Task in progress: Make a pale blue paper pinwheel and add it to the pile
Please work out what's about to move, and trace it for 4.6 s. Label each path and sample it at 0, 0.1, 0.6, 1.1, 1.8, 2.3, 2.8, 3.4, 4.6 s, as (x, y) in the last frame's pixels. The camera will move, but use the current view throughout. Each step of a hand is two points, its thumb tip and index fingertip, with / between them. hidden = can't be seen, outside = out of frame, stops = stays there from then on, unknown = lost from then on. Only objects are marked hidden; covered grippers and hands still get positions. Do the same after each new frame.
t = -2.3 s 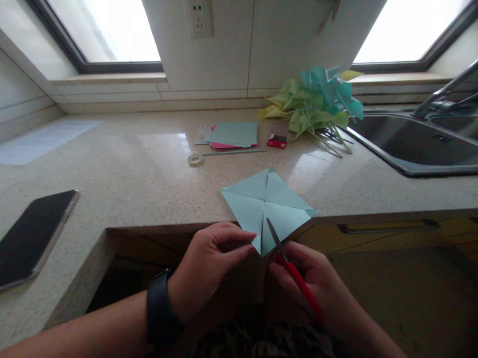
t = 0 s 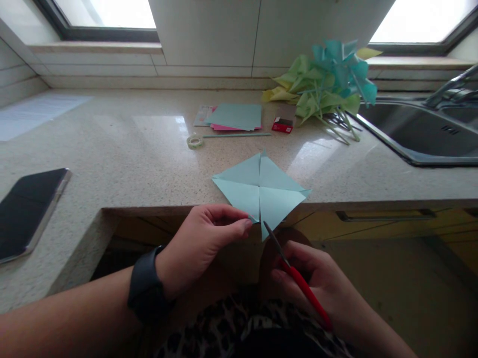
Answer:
red-handled scissors: (288, 264) (288, 262) (287, 259) (285, 259) (285, 263) (278, 266) (276, 269) (280, 267) (273, 272)
right hand: (269, 272)/(273, 276) (270, 270)/(272, 273) (270, 266)/(270, 266) (270, 266)/(271, 269) (271, 271)/(273, 275) (264, 273)/(268, 279) (261, 280)/(270, 284) (264, 278)/(273, 283) (258, 283)/(269, 289)

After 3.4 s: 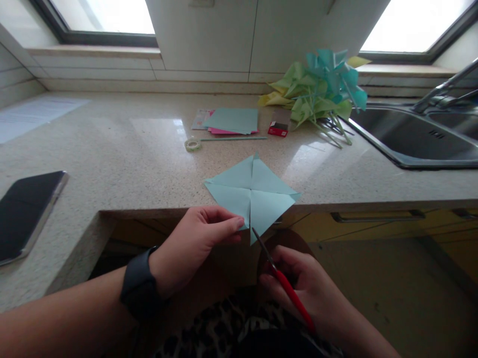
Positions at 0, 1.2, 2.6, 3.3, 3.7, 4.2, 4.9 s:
left hand: (250, 221)/(246, 228) (251, 223)/(249, 228) (250, 224)/(248, 228) (249, 219)/(246, 218) (249, 220)/(246, 220) (248, 219)/(244, 218) (250, 219)/(247, 223)
right hand: (260, 279)/(268, 283) (254, 284)/(265, 289) (253, 279)/(267, 288) (248, 279)/(260, 283) (246, 278)/(258, 281) (243, 279)/(259, 280) (254, 296)/(265, 292)

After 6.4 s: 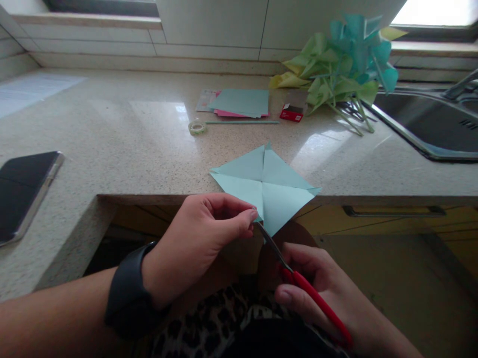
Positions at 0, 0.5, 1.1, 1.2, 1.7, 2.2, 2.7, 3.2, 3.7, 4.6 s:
left hand: (264, 212)/(259, 217) (264, 214)/(262, 216) (264, 216)/(264, 219) (264, 217)/(264, 220) (263, 210)/(260, 215) (266, 221)/(261, 209) (266, 227)/(264, 214) (265, 229)/(265, 216) (263, 221)/(262, 211) (263, 228)/(266, 214)
right hand: (271, 301)/(278, 289) (273, 301)/(277, 290) (271, 301)/(278, 291) (269, 302)/(279, 291) (269, 302)/(286, 290) (273, 285)/(286, 282) (275, 299)/(270, 279) (276, 298)/(271, 282) (273, 295)/(276, 285) (272, 292)/(274, 285)

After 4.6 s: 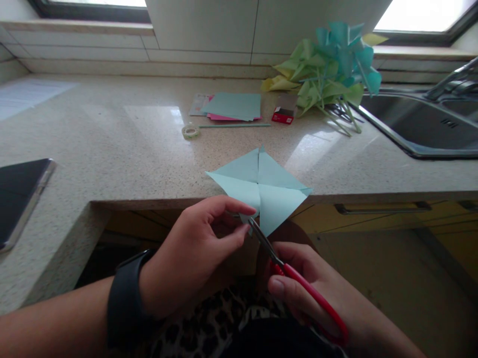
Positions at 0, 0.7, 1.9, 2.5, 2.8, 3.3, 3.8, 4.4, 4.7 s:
pale blue paper square with diagonal cuts: (258, 184) (257, 181) (269, 187) (270, 182) (269, 183) (254, 178) (248, 177) (241, 178) (243, 176)
red-handled scissors: (282, 265) (291, 267) (298, 259) (331, 240) (336, 229) (308, 215) (309, 211) (302, 209) (305, 205)
left hand: (255, 228)/(257, 215) (259, 226)/(252, 207) (263, 231)/(258, 214) (261, 227)/(255, 212) (264, 230)/(258, 215) (264, 232)/(258, 217) (250, 224)/(252, 194) (249, 225)/(245, 182) (243, 220)/(243, 178)
right hand: (264, 290)/(268, 284) (283, 293)/(267, 279) (285, 279)/(268, 267) (291, 244)/(288, 248) (285, 232)/(286, 232) (260, 222)/(272, 214) (262, 219)/(272, 212) (258, 221)/(267, 215) (260, 216)/(271, 210)

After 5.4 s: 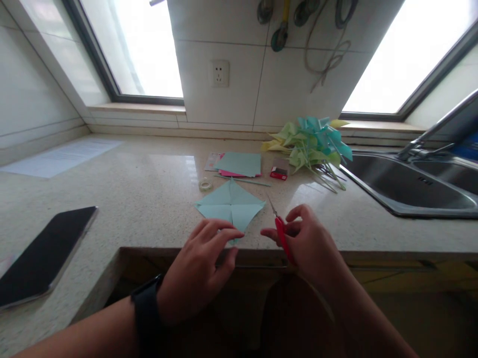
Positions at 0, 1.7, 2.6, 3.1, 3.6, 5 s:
pale blue paper square with diagonal cuts: (231, 205) (221, 209) stops
red-handled scissors: (279, 222) (301, 194) stops
left hand: (232, 248)/(243, 237) (234, 251)/(242, 229) (234, 245)/(244, 227) (233, 245)/(244, 228) (234, 243)/(243, 228) (234, 217)/(235, 226)
right hand: (261, 226)/(285, 221) (283, 169)/(283, 171) (282, 171)/(286, 175) (271, 188)/(272, 190) (263, 199)/(261, 201) (259, 203)/(256, 201)

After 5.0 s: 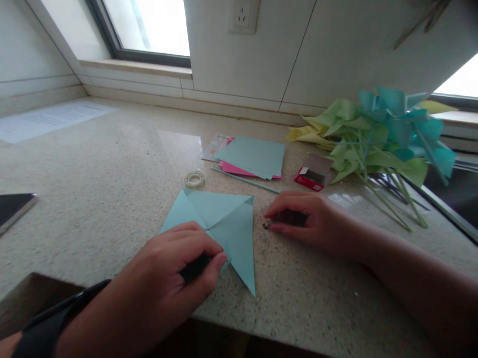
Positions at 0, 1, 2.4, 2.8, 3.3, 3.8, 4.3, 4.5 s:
small metal pin: (266, 225) (262, 226) (236, 262) (230, 263) stops
left hand: (219, 259)/(218, 275) (218, 260)/(216, 277) (223, 249)/(222, 265) (223, 253)/(225, 264) (226, 257)/(229, 262) (225, 258)/(228, 264) stops
right hand: (270, 228)/(266, 223) (272, 231)/(264, 234) (241, 262)/(240, 265) (234, 264)/(235, 265) (234, 266)/(236, 261) (235, 268)/(236, 240) (234, 265)/(239, 245) (234, 269)/(240, 240)

